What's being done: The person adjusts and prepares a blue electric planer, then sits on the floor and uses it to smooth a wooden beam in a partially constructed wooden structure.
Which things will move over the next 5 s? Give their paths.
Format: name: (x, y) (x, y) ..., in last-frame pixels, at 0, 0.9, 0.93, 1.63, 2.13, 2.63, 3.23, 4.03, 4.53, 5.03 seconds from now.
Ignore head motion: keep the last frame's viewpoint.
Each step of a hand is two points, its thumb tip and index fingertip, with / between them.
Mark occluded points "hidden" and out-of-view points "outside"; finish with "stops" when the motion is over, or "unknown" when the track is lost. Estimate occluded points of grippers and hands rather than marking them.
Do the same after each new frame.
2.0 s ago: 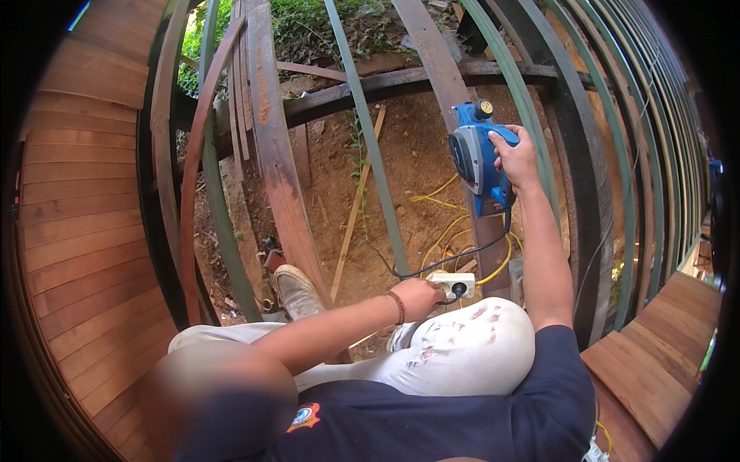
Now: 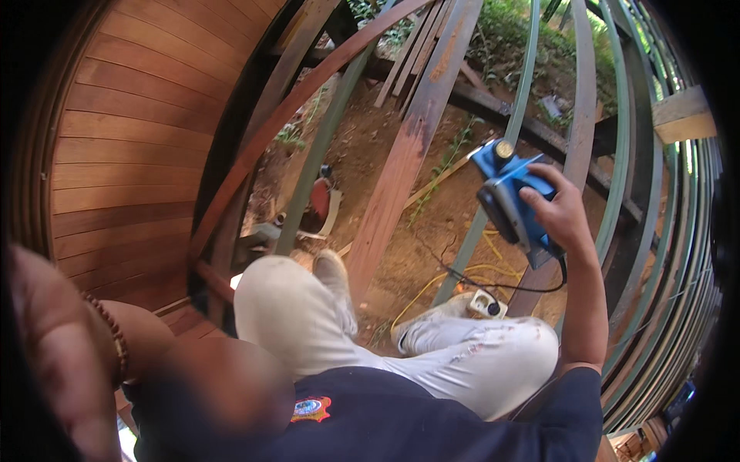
blue electric planer: (516, 202) (426, 211) (428, 211) (413, 166) (429, 125) (428, 122) (435, 125) (435, 130) (402, 187) (390, 202)
right hand: (525, 188)/(530, 168) (433, 203)/(442, 185) (432, 197)/(443, 183) (417, 157)/(432, 149) (435, 108)/(452, 105) (435, 109)/(452, 110) (441, 124)/(456, 122) (442, 115)/(460, 116) (408, 177)/(427, 176) (389, 191)/(408, 189)

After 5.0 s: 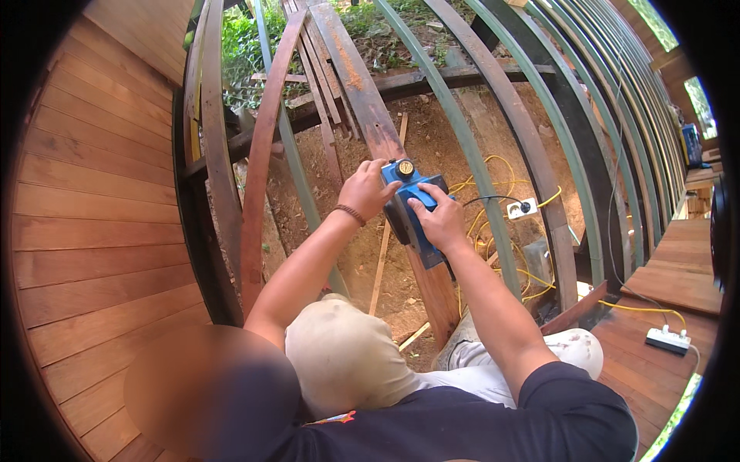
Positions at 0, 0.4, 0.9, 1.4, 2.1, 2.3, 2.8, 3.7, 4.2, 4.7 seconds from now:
blue electric planer: (415, 210) (419, 220) (396, 230) (396, 236) (412, 226) (428, 228) (417, 212) (422, 218) (416, 202) (427, 228)
left hand: (396, 185)/(382, 165) (402, 203)/(394, 182) (366, 221)/(351, 202) (368, 226)/(357, 207) (369, 194)/(358, 168) (356, 209)/(348, 195) (371, 204)/(366, 196) (406, 186)/(403, 154) (386, 174)/(381, 165) (424, 193)/(420, 179)
right hand: (411, 201)/(420, 188) (413, 225)/(418, 206) (375, 248)/(377, 230) (375, 252)/(376, 234) (413, 225)/(421, 206) (428, 223)/(436, 206) (419, 209)/(426, 193) (424, 220)/(430, 201) (417, 195)/(424, 179) (421, 219)/(432, 201)

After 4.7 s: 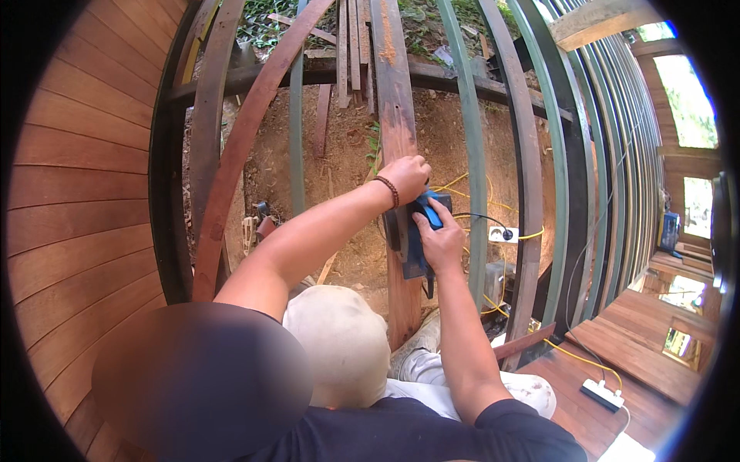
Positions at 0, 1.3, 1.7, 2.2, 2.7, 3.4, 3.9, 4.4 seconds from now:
blue electric planer: (416, 225) (419, 212) (419, 235) (416, 205) (411, 149) (412, 200) (402, 129) (404, 91)
left hand: (422, 190)/(422, 174) (427, 167)/(413, 148) (426, 201)/(434, 184) (392, 165)/(392, 151) (378, 156)/(376, 147) (307, 149)/(285, 136) (307, 169)/(292, 163) (306, 167)/(294, 160)
right hand: (415, 216)/(430, 200) (413, 197)/(429, 182) (425, 229)/(436, 209) (425, 206)/(435, 191) (423, 133)/(431, 121) (419, 199)/(428, 185) (414, 113)/(421, 102) (413, 68)/(419, 62)

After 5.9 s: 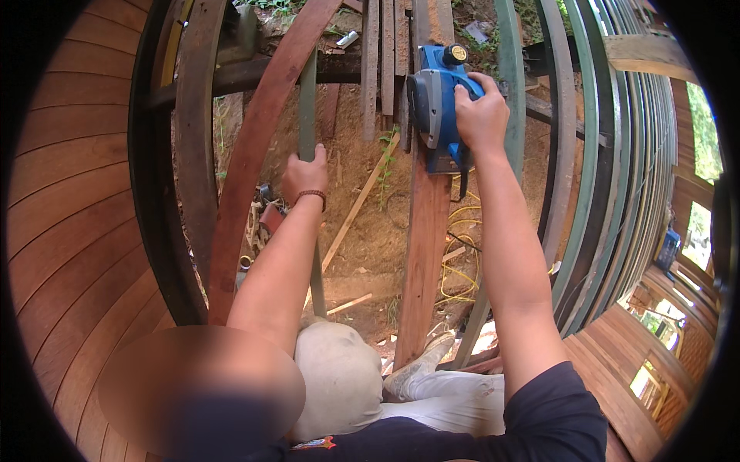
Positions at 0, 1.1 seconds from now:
blue electric planer: (442, 106) (448, 204)
right hand: (461, 85)/(470, 75) (458, 217)/(470, 202)

